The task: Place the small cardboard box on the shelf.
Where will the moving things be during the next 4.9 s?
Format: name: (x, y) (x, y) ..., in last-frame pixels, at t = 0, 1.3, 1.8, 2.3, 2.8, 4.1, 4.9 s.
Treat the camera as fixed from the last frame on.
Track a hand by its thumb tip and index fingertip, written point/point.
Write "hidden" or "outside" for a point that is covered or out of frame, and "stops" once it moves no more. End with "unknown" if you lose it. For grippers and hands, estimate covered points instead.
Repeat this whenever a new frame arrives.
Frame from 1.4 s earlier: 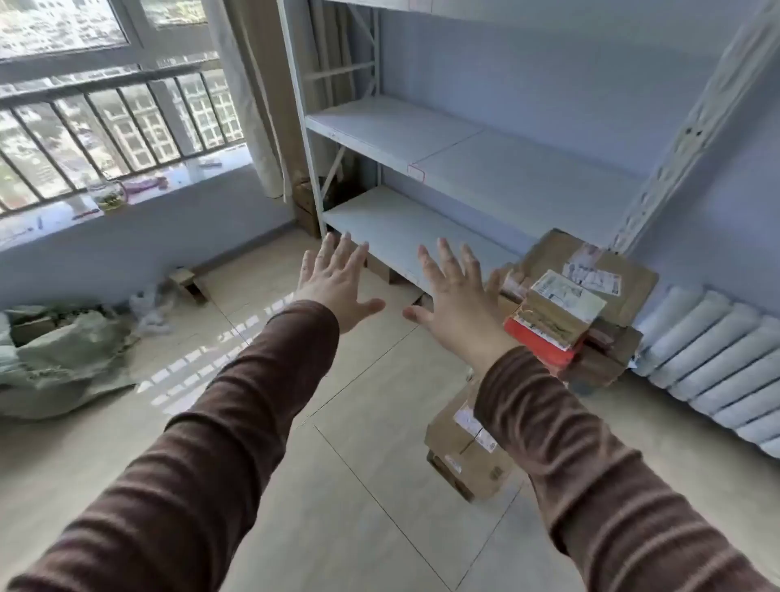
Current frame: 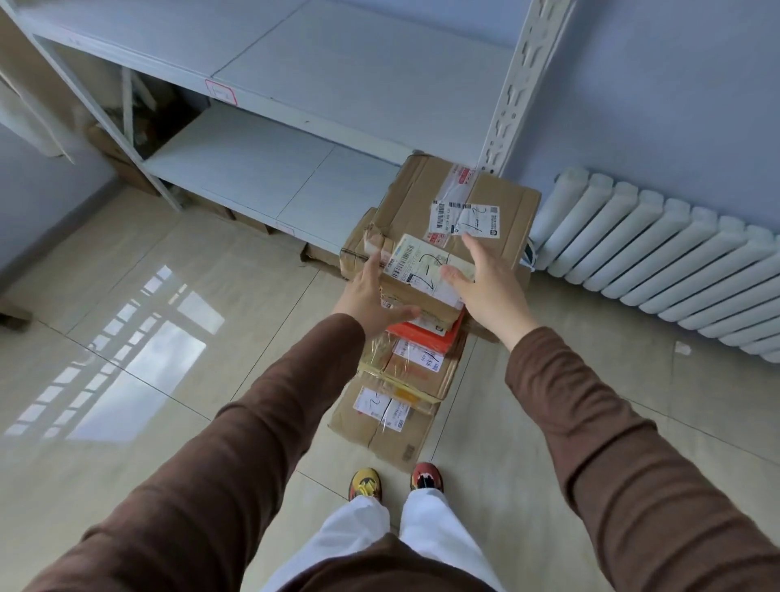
small cardboard box marked 2-2: (424, 281) (65, 303) hidden hidden hidden hidden hidden
left hand: (419, 312)/(378, 250) (83, 317)/(36, 290) outside unknown
right hand: (443, 263)/(464, 230) (154, 265)/(163, 239) outside unknown

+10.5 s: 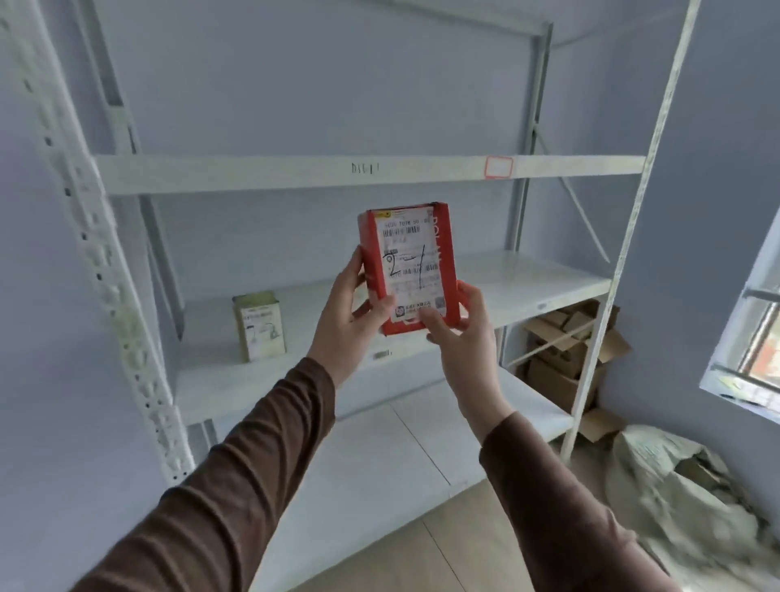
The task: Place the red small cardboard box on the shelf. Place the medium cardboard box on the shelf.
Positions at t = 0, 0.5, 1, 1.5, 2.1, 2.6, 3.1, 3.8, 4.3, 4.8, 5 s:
small red cardboard box: (409, 269) (263, 84) (215, 84) (206, 92) (206, 97) (200, 95) (200, 95) hidden hidden hidden hidden
left hand: (393, 291)/(369, 245) (252, 112)/(224, 66) (204, 107)/(182, 69) (198, 121)/(178, 85) (201, 127)/(178, 90) (207, 108)/(140, 33) (298, 136)/(260, 65) (532, 444)/(546, 362) unknown
right hand: (424, 307)/(444, 283) (293, 126)/(316, 106) (240, 115)/(258, 95) (239, 121)/(251, 106) (236, 126)/(251, 112) (239, 115)/(267, 93) (313, 143)/(338, 114) (556, 457)/(625, 408) unknown

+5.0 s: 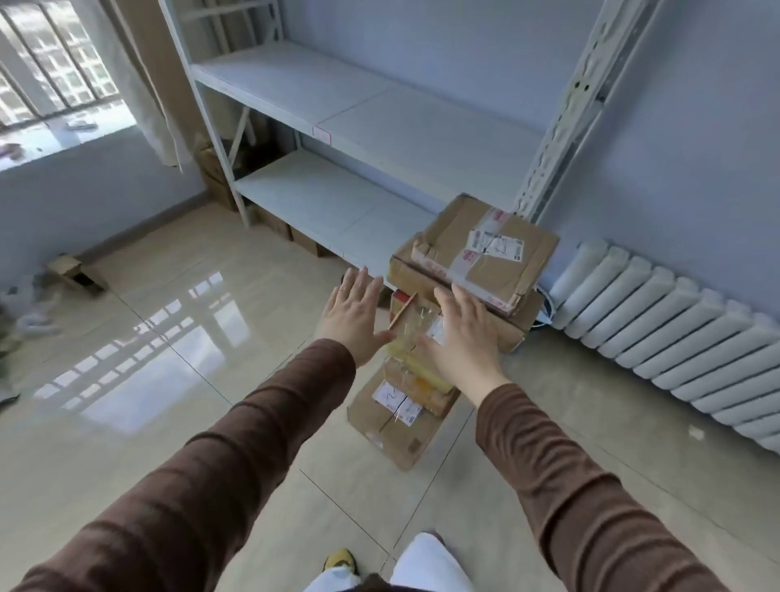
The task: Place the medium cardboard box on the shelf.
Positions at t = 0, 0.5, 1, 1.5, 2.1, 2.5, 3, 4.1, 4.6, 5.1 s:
medium cardboard box with clear tape: (417, 332) (417, 332) (432, 339) (381, 299) (37, 189) outside hidden hidden hidden hidden
left hand: (395, 326)/(376, 268) (424, 346)/(394, 311) (412, 349)/(386, 334) (362, 319)/(329, 302) (15, 241)/outside outside unknown
right hand: (417, 330)/(442, 285) (460, 346)/(479, 315) (460, 351)/(473, 322) (414, 303)/(426, 265) (141, 168)/(142, 116) outside outside unknown

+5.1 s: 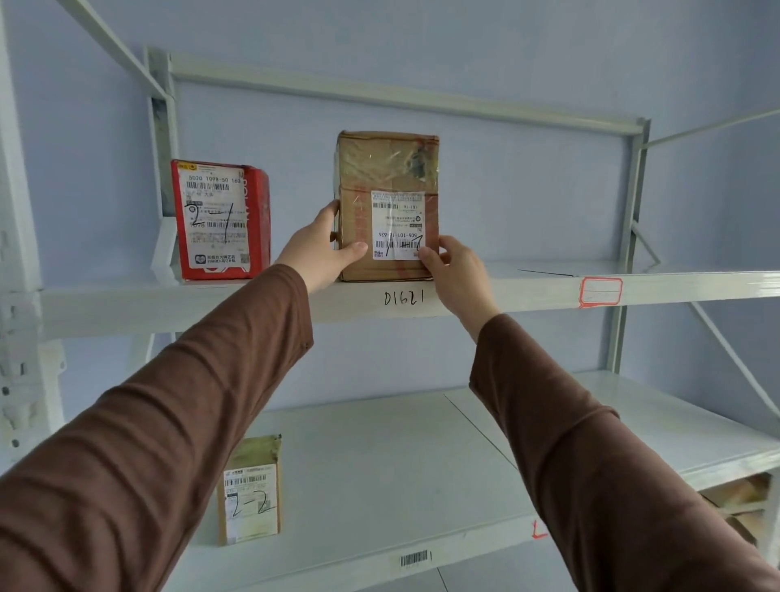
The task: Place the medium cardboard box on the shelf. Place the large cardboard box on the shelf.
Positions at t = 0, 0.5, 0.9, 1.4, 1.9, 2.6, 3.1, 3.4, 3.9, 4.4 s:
left hand: (366, 240)/(340, 195) (361, 247)/(338, 207) (366, 246)/(323, 193) (510, 330)/(486, 267) outside unknown
right hand: (424, 245)/(425, 248) (416, 246)/(427, 255) (418, 249)/(438, 242) (538, 339)/(569, 300) outside unknown

